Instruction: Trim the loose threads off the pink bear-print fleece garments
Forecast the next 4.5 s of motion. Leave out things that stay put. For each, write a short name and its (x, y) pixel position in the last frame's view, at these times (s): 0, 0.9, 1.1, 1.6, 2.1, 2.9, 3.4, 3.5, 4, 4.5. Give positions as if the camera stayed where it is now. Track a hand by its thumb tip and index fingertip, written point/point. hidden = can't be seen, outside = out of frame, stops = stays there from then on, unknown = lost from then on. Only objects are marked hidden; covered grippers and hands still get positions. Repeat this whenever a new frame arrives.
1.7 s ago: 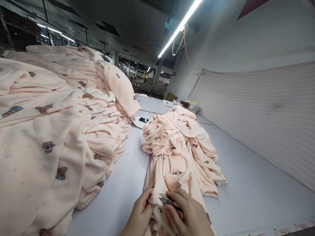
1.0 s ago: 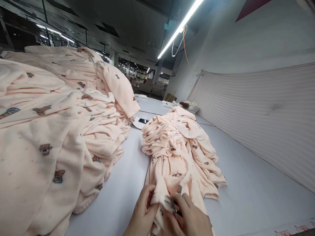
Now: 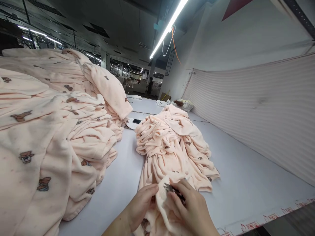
black thread snips: (175, 191) (148, 203) (168, 191) (175, 201) (171, 197) (174, 203) (171, 199) (173, 203) (187, 193) (180, 198)
pink bear-print fleece garment: (166, 197) (169, 188) (163, 193) (163, 192) (164, 192) (166, 193) (168, 193) (167, 193) (171, 200) (172, 197)
left hand: (160, 185)/(168, 189) (148, 167)/(151, 163) (139, 191)/(140, 191) (152, 202)/(153, 196) (153, 201)/(155, 194) (155, 203)/(162, 195) (155, 204)/(162, 193) (155, 204)/(163, 193) (168, 197)/(170, 201) (166, 182)/(180, 188)
right hand: (172, 193)/(168, 189) (152, 214)/(147, 206) (167, 195)/(161, 191) (174, 201)/(168, 191) (169, 198)/(163, 192) (173, 207)/(171, 196) (174, 204)/(167, 195) (174, 203)/(168, 194) (187, 195)/(183, 191) (183, 200)/(177, 191)

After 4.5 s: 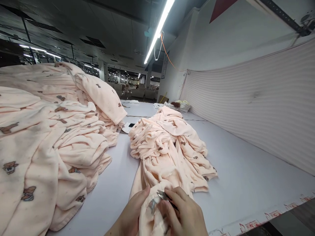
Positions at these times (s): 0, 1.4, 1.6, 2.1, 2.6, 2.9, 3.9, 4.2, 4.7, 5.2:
black thread snips: (167, 199) (184, 193) (175, 206) (185, 208) (159, 197) (168, 178) (166, 190) (170, 186) (167, 186) (165, 188)
pink bear-print fleece garment: (157, 198) (168, 203) (167, 202) (167, 198) (155, 203) (156, 197) (156, 194) (155, 199) (155, 200) (154, 201)
left hand: (151, 183)/(166, 188) (167, 185)/(176, 192) (167, 185)/(176, 191) (166, 165)/(171, 171) (128, 196)/(128, 193) (144, 197)/(144, 200) (148, 192)/(153, 191) (149, 187)/(155, 185) (149, 194)/(157, 182) (152, 193)/(160, 183)
right hand: (169, 200)/(164, 192) (182, 197)/(176, 191) (179, 210)/(173, 196) (178, 211)/(174, 201) (156, 198)/(155, 198) (169, 182)/(167, 182) (162, 189)/(158, 186) (163, 184)/(159, 184) (166, 186)/(164, 182) (165, 189)/(160, 185)

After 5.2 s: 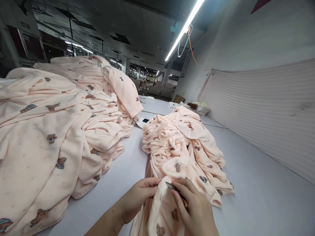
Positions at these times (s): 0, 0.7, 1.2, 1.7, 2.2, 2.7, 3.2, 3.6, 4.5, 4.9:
black thread snips: (176, 191) (180, 187) (171, 204) (192, 197) (176, 200) (189, 201) (194, 196) (165, 226) (175, 206) (194, 195)
pink bear-print fleece garment: (163, 201) (165, 203) (165, 197) (170, 196) (168, 194) (174, 190) (178, 193) (182, 195) (173, 192) (177, 194)
left hand: (162, 192)/(172, 184) (162, 191)/(164, 191) (162, 185)/(162, 185) (156, 198)/(155, 201) (163, 197)/(156, 200) (171, 189)/(164, 189) (180, 186)/(173, 185) (182, 171)/(183, 167) (168, 211)/(167, 203) (170, 214)/(171, 194)
right hand: (176, 192)/(170, 185) (179, 190)/(176, 186) (172, 206)/(166, 199) (187, 196)/(182, 192) (176, 202)/(171, 197) (186, 201)/(181, 192) (188, 192)/(186, 184) (173, 235)/(168, 225) (179, 211)/(175, 199) (192, 195)/(186, 190)

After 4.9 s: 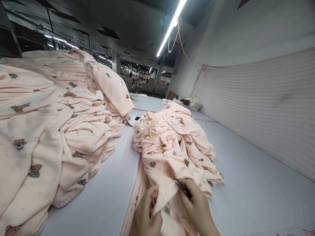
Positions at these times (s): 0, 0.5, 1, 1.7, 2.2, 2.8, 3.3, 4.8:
black thread snips: (184, 189) (180, 195) (188, 189) (178, 211) (193, 197) (191, 191) (187, 197) (203, 207)
pink bear-print fleece garment: (166, 190) (167, 195) (177, 205) (178, 199) (177, 200) (178, 200) (175, 199) (186, 211)
left hand: (160, 211)/(161, 191) (161, 188)/(171, 184) (173, 203)/(181, 185) (170, 182)/(172, 177) (172, 202)/(173, 202) (172, 196)/(176, 197) (165, 183)/(175, 183) (179, 184)/(186, 181)
right hand: (181, 190)/(176, 185) (177, 195)/(173, 187) (184, 190)/(179, 189) (176, 215)/(173, 215) (192, 199)/(185, 195) (191, 192)/(186, 190) (186, 197)/(181, 193) (194, 211)/(189, 201)

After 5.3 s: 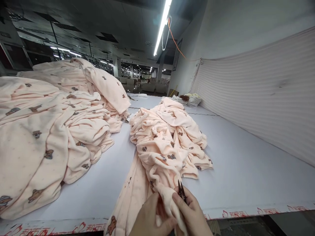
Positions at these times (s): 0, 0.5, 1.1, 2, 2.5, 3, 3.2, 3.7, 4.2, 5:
black thread snips: (182, 191) (175, 207) (171, 205) (172, 196) (174, 197) (178, 197) (179, 194) (175, 198) (160, 205) (166, 196)
pink bear-print fleece garment: (165, 190) (165, 192) (162, 192) (160, 192) (160, 192) (162, 193) (162, 194) (163, 197) (164, 191) (154, 190)
left hand: (170, 212)/(166, 202) (158, 205)/(159, 202) (159, 205)/(160, 204) (153, 180)/(166, 183) (156, 183)/(167, 187) (154, 178)/(167, 180) (155, 178)/(168, 182) (153, 173)/(171, 193) (159, 171)/(163, 174) (147, 199)/(149, 184)
right hand: (174, 193)/(173, 193) (175, 210)/(171, 201) (172, 210)/(169, 199) (170, 197)/(167, 189) (170, 198)/(167, 193) (171, 194)/(167, 188) (173, 193)/(168, 188) (173, 195)/(169, 186) (159, 208)/(156, 208) (155, 197)/(154, 195)

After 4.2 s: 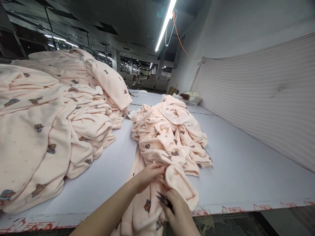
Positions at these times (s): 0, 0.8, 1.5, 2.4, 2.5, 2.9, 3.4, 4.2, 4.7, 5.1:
black thread snips: (165, 200) (172, 192) (171, 200) (172, 197) (169, 199) (174, 198) (174, 196) (174, 191) (174, 188) (174, 187)
pink bear-print fleece garment: (170, 187) (161, 186) (162, 189) (160, 189) (161, 188) (161, 188) (162, 185) stops
left hand: (165, 168)/(169, 171) (154, 195)/(155, 180) (154, 201)/(155, 198) (156, 201)/(157, 194) (157, 201)/(159, 195) (158, 201)/(160, 193) (156, 192)/(157, 184) (158, 176)/(168, 181) (158, 175)/(169, 175) (156, 173)/(167, 174)
right hand: (164, 203)/(161, 203) (163, 193)/(161, 191) (170, 205)/(167, 196) (171, 201)/(167, 194) (169, 203)/(166, 193) (171, 201)/(169, 190) (177, 201)/(170, 189) (172, 192)/(169, 186) (174, 189)/(170, 184) (173, 188)/(169, 182)

